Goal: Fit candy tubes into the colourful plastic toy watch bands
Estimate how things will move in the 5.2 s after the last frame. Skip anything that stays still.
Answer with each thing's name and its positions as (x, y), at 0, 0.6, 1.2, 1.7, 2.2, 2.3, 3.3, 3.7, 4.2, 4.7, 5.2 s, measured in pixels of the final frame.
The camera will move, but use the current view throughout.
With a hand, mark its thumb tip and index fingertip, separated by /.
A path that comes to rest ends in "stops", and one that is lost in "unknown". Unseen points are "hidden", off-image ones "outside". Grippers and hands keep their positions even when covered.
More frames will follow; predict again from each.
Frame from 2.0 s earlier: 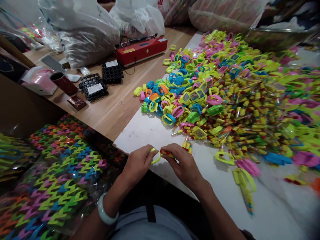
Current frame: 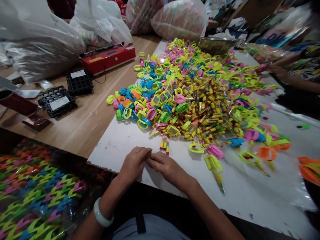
yellow toy watch band: hidden hidden hidden (140, 135) (136, 158) (136, 159) (139, 163) (214, 146) (228, 155) stops
blue toy watch band: hidden hidden hidden (143, 126) (143, 126) (143, 126) (143, 126) (145, 126) (148, 125) (145, 150) (145, 154)
bunch of yellow and red candy tubes: (165, 146) (161, 145) (157, 136) (150, 143) (154, 158) (154, 157) (152, 169) (241, 159) (173, 148) (159, 156) (159, 160)
left hand: (144, 156)/(152, 151) (143, 155)/(147, 152) (142, 154)/(147, 151) (131, 145)/(130, 134) (132, 152)/(136, 154) (132, 152)/(136, 155) (138, 153)/(137, 166) (141, 123)/(142, 128) (150, 127)/(149, 130) (148, 156)/(149, 157) (149, 158)/(147, 162)
right hand: (151, 166)/(144, 164) (167, 150)/(157, 142) (156, 139)/(152, 132) (146, 139)/(141, 140) (145, 162)/(150, 157) (145, 161)/(150, 156) (147, 164)/(145, 165) (221, 150)/(227, 146) (163, 147)/(168, 140) (155, 152)/(149, 148) (156, 153)/(146, 149)

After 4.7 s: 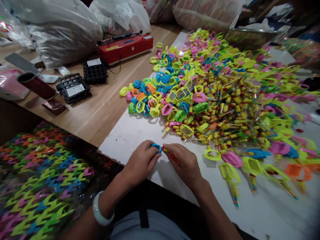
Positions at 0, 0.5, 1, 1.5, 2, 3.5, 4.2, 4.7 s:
blue toy watch band: (157, 147) (155, 152) (160, 156) (220, 150) (264, 161) stops
yellow toy watch band: (186, 131) (186, 131) (186, 131) (186, 131) (185, 132) (159, 153) (162, 157) (251, 154)
bunch of yellow and red candy tubes: (172, 156) (170, 160) (171, 162) (253, 172) (195, 142) (170, 154) (171, 163) (218, 142)
left hand: (161, 154)/(161, 155) (161, 157)/(158, 161) (161, 159)/(159, 165) (169, 139)/(169, 138) (170, 141)/(169, 141) (158, 157)/(157, 162) (162, 160)/(160, 167) (170, 137)/(171, 138)
right hand: (168, 152)/(162, 146) (169, 153)/(159, 147) (164, 158)/(162, 155) (230, 160)/(234, 154) (188, 137)/(184, 134) (167, 158)/(166, 152) (167, 160)/(170, 164) (210, 138)/(208, 133)

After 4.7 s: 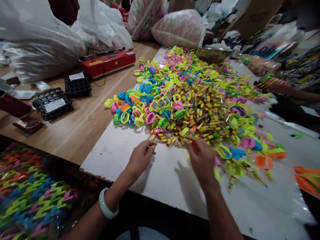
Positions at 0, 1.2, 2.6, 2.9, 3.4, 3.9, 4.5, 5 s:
green toy watch band: (163, 123) (145, 161) (150, 177) (178, 160) (224, 154) stops
yellow toy watch band: (139, 122) (139, 122) (139, 122) (139, 122) (142, 131) (138, 157) (136, 166) (135, 168)
bunch of yellow and red candy tubes: (195, 145) (153, 159) hidden hidden hidden (150, 161) (145, 162) hidden
left hand: (154, 145)/(156, 146) (141, 156)/(146, 157) (149, 167)/(148, 174) (148, 145)/(148, 144) (141, 132)/(141, 131) (137, 153)/(141, 151) (136, 159)/(139, 162) (137, 159)/(138, 167)
right hand: (188, 142)/(187, 138) (152, 163)/(149, 158) (153, 176)/(157, 181) (186, 171)/(185, 163) (168, 155)/(164, 149) (145, 164)/(143, 159) (144, 165)/(139, 160) (143, 171)/(138, 163)

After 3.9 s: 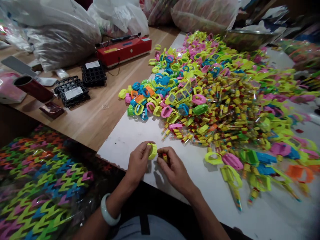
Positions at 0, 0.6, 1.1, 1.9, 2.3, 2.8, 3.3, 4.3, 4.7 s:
yellow toy watch band: (152, 151) (151, 160) (150, 162) (151, 163) (150, 169) (246, 158) (241, 164) stops
pink toy watch band: (175, 126) (175, 126) (175, 126) (175, 126) (175, 126) (175, 126) (162, 138) (157, 144) (155, 154)
left hand: (151, 146)/(155, 146) (150, 153)/(152, 155) (151, 153)/(151, 160) (152, 155)/(149, 165) (152, 159)/(147, 169) (146, 126)/(145, 119) (162, 142)/(162, 137) (156, 144)/(159, 140) (154, 150)/(151, 160)
right hand: (160, 159)/(158, 154) (159, 159)/(154, 155) (158, 166)/(153, 157) (160, 165)/(153, 156) (156, 165)/(157, 169) (241, 159)/(255, 149) (171, 142)/(163, 132) (160, 154)/(159, 148) (163, 154)/(159, 148)

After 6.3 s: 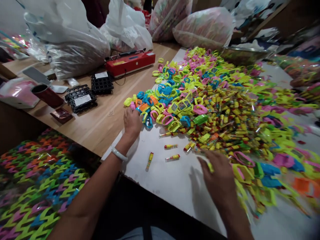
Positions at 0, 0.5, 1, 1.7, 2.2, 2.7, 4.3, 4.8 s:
yellow toy watch band: hidden (147, 121) (153, 125) (150, 154) (152, 160) (154, 159) (151, 163) (161, 164)
yellow and red candy tube: (173, 157) (176, 156) (174, 142) (162, 154) (163, 158) hidden hidden hidden
left hand: (141, 116)/(139, 115) (141, 120)/(143, 120) (153, 128)/(152, 129) (154, 156)/(153, 147) (152, 153)/(153, 158) (152, 150)/(150, 163) (152, 153)/(145, 168) (158, 151)/(153, 162)
right hand: (212, 161)/(213, 151) (173, 159)/(176, 160) (166, 140)/(167, 135) (159, 152)/(157, 156) (160, 161)/(158, 157) (156, 167)/(151, 167) (158, 163)/(155, 162) (176, 170)/(171, 165)

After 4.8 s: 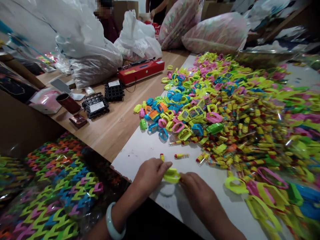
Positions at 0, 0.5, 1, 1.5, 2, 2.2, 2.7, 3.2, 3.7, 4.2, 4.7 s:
yellow toy watch band: (171, 176) (258, 174) stops
green toy watch band: (143, 124) (141, 120) (146, 142) (159, 164) (159, 166) (159, 167) (158, 174) (274, 186) (280, 192) stops
blue toy watch band: (153, 127) (153, 127) (153, 127) (153, 127) (153, 127) (153, 127) (153, 127) (153, 127) (157, 147) (164, 166) (162, 164)
yellow and red candy tube: (162, 157) (175, 155) (170, 159) (169, 167) (167, 168) (166, 168) (214, 183) (300, 210) hidden hidden hidden
yellow and red candy tube: (181, 156) (181, 156) (181, 156) (181, 156) (181, 156) (181, 156) (181, 156) (181, 156) (182, 161) (176, 165) (176, 165)
left hand: (168, 160)/(163, 172) (144, 127)/(149, 124) (146, 144)/(147, 146) (161, 171)/(159, 173) (162, 170)/(159, 175) (160, 169)/(158, 175) (161, 174)/(156, 181) (154, 127)/(153, 124) (156, 149)/(156, 148) (160, 170)/(163, 170) (160, 170)/(162, 169)
right hand: (188, 183)/(182, 177) (190, 168)/(178, 158) (171, 160)/(168, 156) (170, 169)/(165, 164) (171, 171)/(162, 165) (170, 173)/(161, 164) (163, 177)/(166, 182) (268, 192)/(266, 180) (181, 163)/(178, 159) (175, 168)/(170, 162) (176, 168)/(171, 163)

